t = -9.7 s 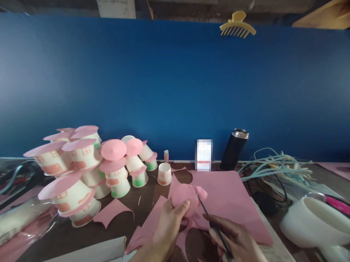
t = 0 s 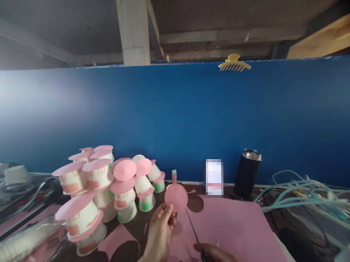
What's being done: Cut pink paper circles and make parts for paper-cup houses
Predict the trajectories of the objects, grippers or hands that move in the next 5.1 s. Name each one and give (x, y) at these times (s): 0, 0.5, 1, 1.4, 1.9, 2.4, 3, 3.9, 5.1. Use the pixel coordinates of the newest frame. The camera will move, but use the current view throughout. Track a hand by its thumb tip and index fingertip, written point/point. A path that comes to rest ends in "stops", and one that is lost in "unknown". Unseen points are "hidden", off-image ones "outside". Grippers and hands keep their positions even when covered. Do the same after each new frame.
pink paper circle: (181, 201) (184, 204) (188, 208) (188, 208) (188, 208) (188, 209) (179, 203) (188, 209) (204, 224)
black-handled scissors: hidden hidden (202, 249) (202, 250) (202, 250) (203, 249) (203, 256) (213, 239) (221, 253)

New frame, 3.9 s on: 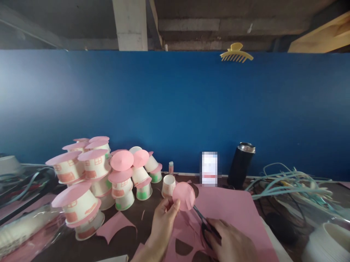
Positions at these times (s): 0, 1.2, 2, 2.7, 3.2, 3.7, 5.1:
pink paper circle: (184, 196) (198, 210) (199, 212) (196, 209) (199, 211) (192, 208) (192, 208)
black-handled scissors: (206, 223) (222, 236) stops
left hand: (180, 199)/(178, 209) (192, 212)/(192, 219) (193, 214)/(192, 219) (190, 211)/(189, 218) (191, 216)/(189, 223) (189, 211)/(186, 218) (188, 211)/(186, 218)
right hand: (212, 228)/(205, 224) (204, 215)/(206, 226) (206, 216)/(210, 229) (214, 209)/(213, 208) (205, 224)/(200, 228) (234, 252)/(226, 254) outside/(227, 252)

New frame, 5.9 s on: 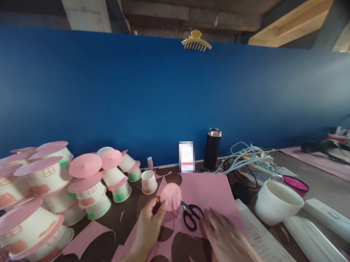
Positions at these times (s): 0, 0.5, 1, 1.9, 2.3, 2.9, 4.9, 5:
pink paper circle: (171, 196) (171, 196) (168, 193) (175, 205) (176, 206) (177, 210) (171, 203) (171, 203)
black-handled scissors: (189, 211) (189, 211) (189, 211) (189, 211) (189, 211) (189, 211) (180, 236) (189, 225)
large pink paper sheets: (204, 205) (204, 204) (204, 210) (205, 223) stops
white and blue glue stick: hidden hidden hidden hidden hidden hidden (192, 242) (199, 228)
left hand: (166, 201)/(166, 207) (166, 200)/(165, 207) (165, 199)/(164, 204) (170, 208)/(169, 217) (170, 209)/(171, 216) (171, 213)/(169, 222) (166, 207)/(165, 212) (166, 207)/(165, 213)
right hand: (219, 245)/(201, 218) (209, 228)/(197, 213) unknown

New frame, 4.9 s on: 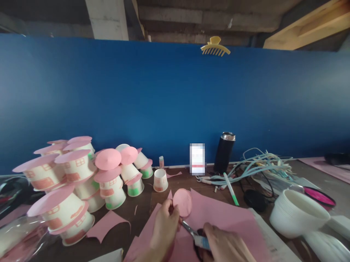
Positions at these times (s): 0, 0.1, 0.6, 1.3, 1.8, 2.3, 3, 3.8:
pink paper circle: (183, 202) (183, 202) (190, 225) hidden hidden hidden hidden hidden
black-handled scissors: (195, 234) (202, 224) (210, 204) stops
white and blue glue stick: (203, 243) (211, 230) (220, 202) (208, 222) (206, 214) (210, 214) (206, 209) (203, 212)
left hand: (177, 206)/(177, 210) (178, 206)/(177, 211) (180, 218)/(180, 211) (203, 218)/(199, 216) (201, 217)/(196, 213) (203, 221)/(198, 212) (199, 215)/(196, 212) (198, 218)/(198, 213)
right hand: (213, 243)/(208, 238) (216, 231)/(212, 229) (217, 203)/(216, 200) (207, 224)/(203, 207) (212, 217)/(210, 210) (212, 216)/(210, 215) (216, 206)/(211, 211) (214, 208)/(209, 207)

